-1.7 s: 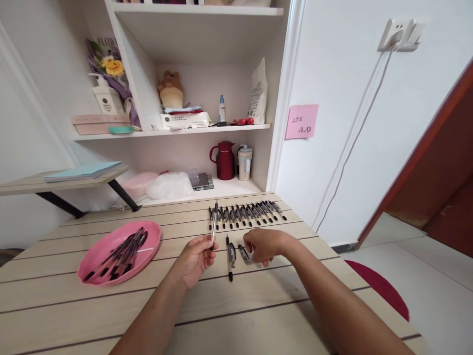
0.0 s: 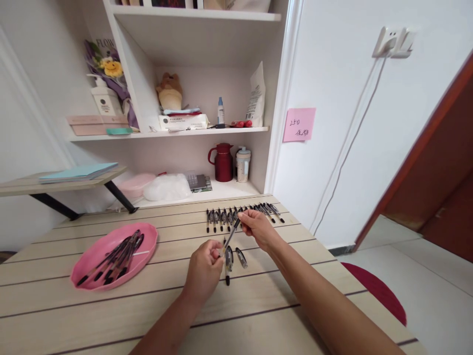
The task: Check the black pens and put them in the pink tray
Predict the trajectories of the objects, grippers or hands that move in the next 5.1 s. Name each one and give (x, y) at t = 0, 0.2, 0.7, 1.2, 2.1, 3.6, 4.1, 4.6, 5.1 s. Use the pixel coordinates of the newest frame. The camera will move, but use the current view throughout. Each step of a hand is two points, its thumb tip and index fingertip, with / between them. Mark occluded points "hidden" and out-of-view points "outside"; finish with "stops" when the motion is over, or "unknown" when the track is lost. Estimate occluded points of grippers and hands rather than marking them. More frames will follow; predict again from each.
black pen: (228, 240) (226, 244) (222, 244) (220, 245) (216, 242) (217, 243) (215, 243) (201, 234) (123, 242)
clear pen cap with black clip: (242, 257) (242, 257) (242, 257) (242, 257) (242, 257) (235, 226) (224, 237) (213, 228) (135, 231)
left hand: (223, 260)/(223, 247) (228, 255)/(229, 247) (227, 251)/(229, 244) (225, 253)/(227, 243) (221, 250)/(222, 238) (220, 253)/(222, 243) (218, 249)/(221, 243) (200, 238)/(203, 233) (140, 238)/(140, 239)
right hand: (239, 214)/(244, 222) (234, 218)/(240, 226) (231, 224)/(232, 227) (230, 226)/(235, 232) (228, 228)/(233, 232) (238, 218)/(241, 220) (225, 229)/(226, 232) (231, 223)/(232, 229) (231, 236)/(236, 240)

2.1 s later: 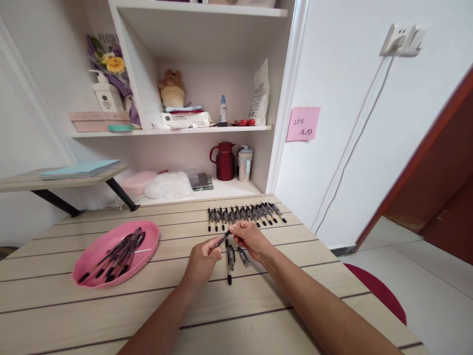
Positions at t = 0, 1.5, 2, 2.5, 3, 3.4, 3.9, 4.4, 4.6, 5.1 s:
black pen: (220, 242) (221, 243) (220, 243) (206, 232) (129, 239) hidden hidden hidden hidden hidden
black pen: (228, 262) (228, 262) (228, 262) (228, 262) (228, 262) (228, 262) (228, 254) (218, 252) (214, 252) (213, 249)
clear pen cap with black clip: (243, 256) (238, 225) (227, 236) (215, 226) (136, 229) hidden hidden hidden hidden hidden
left hand: (223, 249)/(224, 237) (222, 252)/(224, 242) (219, 248)/(223, 242) (202, 237)/(205, 231) (142, 236)/(141, 236) (212, 247)/(210, 242) (231, 276)/(229, 248) (212, 271)/(214, 251) (210, 272)/(212, 257) (213, 258)/(215, 254)
right hand: (230, 227)/(235, 231) (240, 217)/(243, 219) (227, 228)/(228, 231) (233, 222)/(234, 228) (233, 235)/(238, 239) (235, 236)/(238, 240) (230, 249)/(234, 249) (229, 263)/(232, 253) (233, 262)/(231, 254) (238, 263)/(232, 258)

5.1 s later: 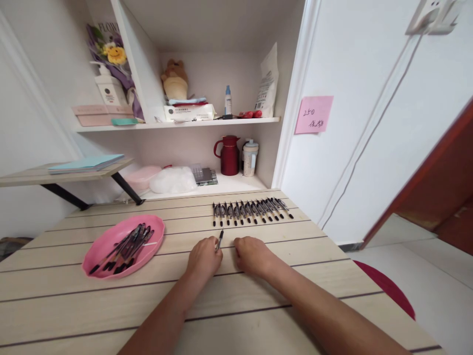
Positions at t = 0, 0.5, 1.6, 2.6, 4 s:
clear pen cap with black clip: (237, 252) (237, 252) (237, 252) (237, 252) (237, 229)
left hand: (218, 252)/(220, 249) (221, 245)/(221, 245) (227, 247)/(224, 247) (226, 245)/(222, 244) (220, 244)/(216, 241)
right hand: (243, 258)/(238, 253) (241, 226)/(240, 226) (235, 223)/(241, 227) (235, 224)/(237, 227) (233, 235)/(236, 233)

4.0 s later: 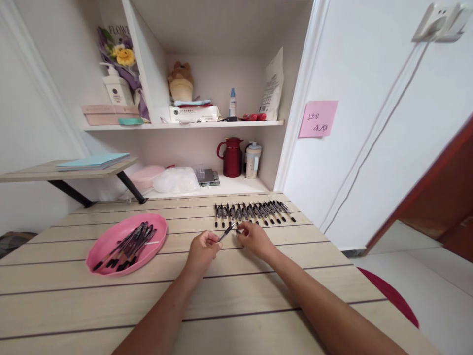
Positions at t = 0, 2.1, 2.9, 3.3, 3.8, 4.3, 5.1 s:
black pen: (287, 212) (287, 212) (287, 206) (244, 223) (244, 224) (248, 224) (256, 230)
left hand: (222, 245)/(219, 242) (182, 218)/(179, 215) (243, 236)/(245, 237) (248, 226)/(249, 228) (246, 229)/(248, 237) (251, 232)/(254, 241) (257, 240)/(260, 248)
right hand: (236, 237)/(238, 235) (238, 226)/(239, 230) (290, 213)/(291, 216) (252, 238)/(256, 243) (292, 210)/(293, 206) (286, 208)/(283, 208) (262, 208)/(262, 203)

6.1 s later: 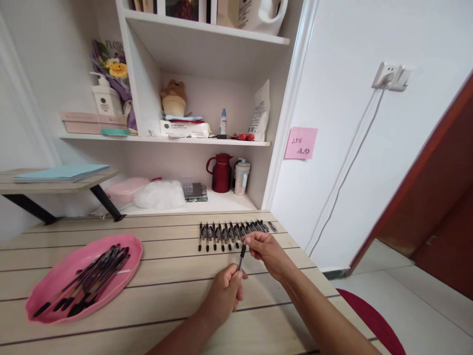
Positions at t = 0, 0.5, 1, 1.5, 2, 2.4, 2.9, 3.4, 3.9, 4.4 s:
clear pen cap with black clip: (273, 227) (273, 227) (273, 227) (273, 227) (273, 227) (273, 227) (273, 227) (269, 223) (249, 228) (241, 245)
right hand: (246, 238)/(245, 242) (244, 242)/(249, 247) (245, 239)/(243, 246) (244, 242)/(247, 246) (245, 243)/(244, 245) (245, 242)/(245, 247) (269, 221)/(271, 223) (269, 226)/(270, 228) (248, 227)/(247, 225) (237, 247)/(238, 246)

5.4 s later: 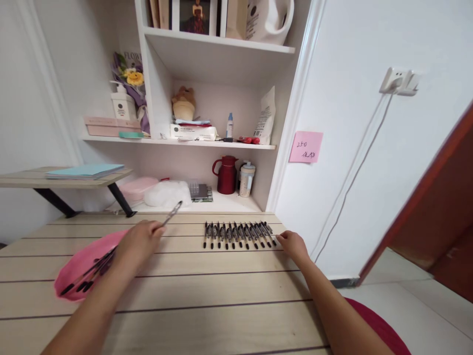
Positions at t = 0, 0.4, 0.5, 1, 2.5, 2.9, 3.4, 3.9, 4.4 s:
black pen: (167, 219) (123, 248) (121, 249) hidden hidden hidden hidden hidden hidden
black pen: (270, 235) (270, 235) (270, 235) (232, 228) (230, 250) (231, 250) stops
clear pen cap with black clip: (176, 208) (131, 239) (129, 240) hidden hidden hidden hidden hidden hidden
left hand: (165, 229)/(165, 234) (122, 253)/(120, 263) (119, 255)/(117, 265) (206, 241)/(206, 237) (234, 257)/(236, 265) (235, 258)/(236, 267) stops
right hand: (277, 235)/(279, 241) (273, 242)/(276, 246) (274, 242)/(276, 246) (240, 239)/(242, 243) (246, 225)/(246, 224) (240, 228)/(240, 225) (237, 234)/(238, 227) (237, 235)/(239, 239) (237, 236)/(240, 238)

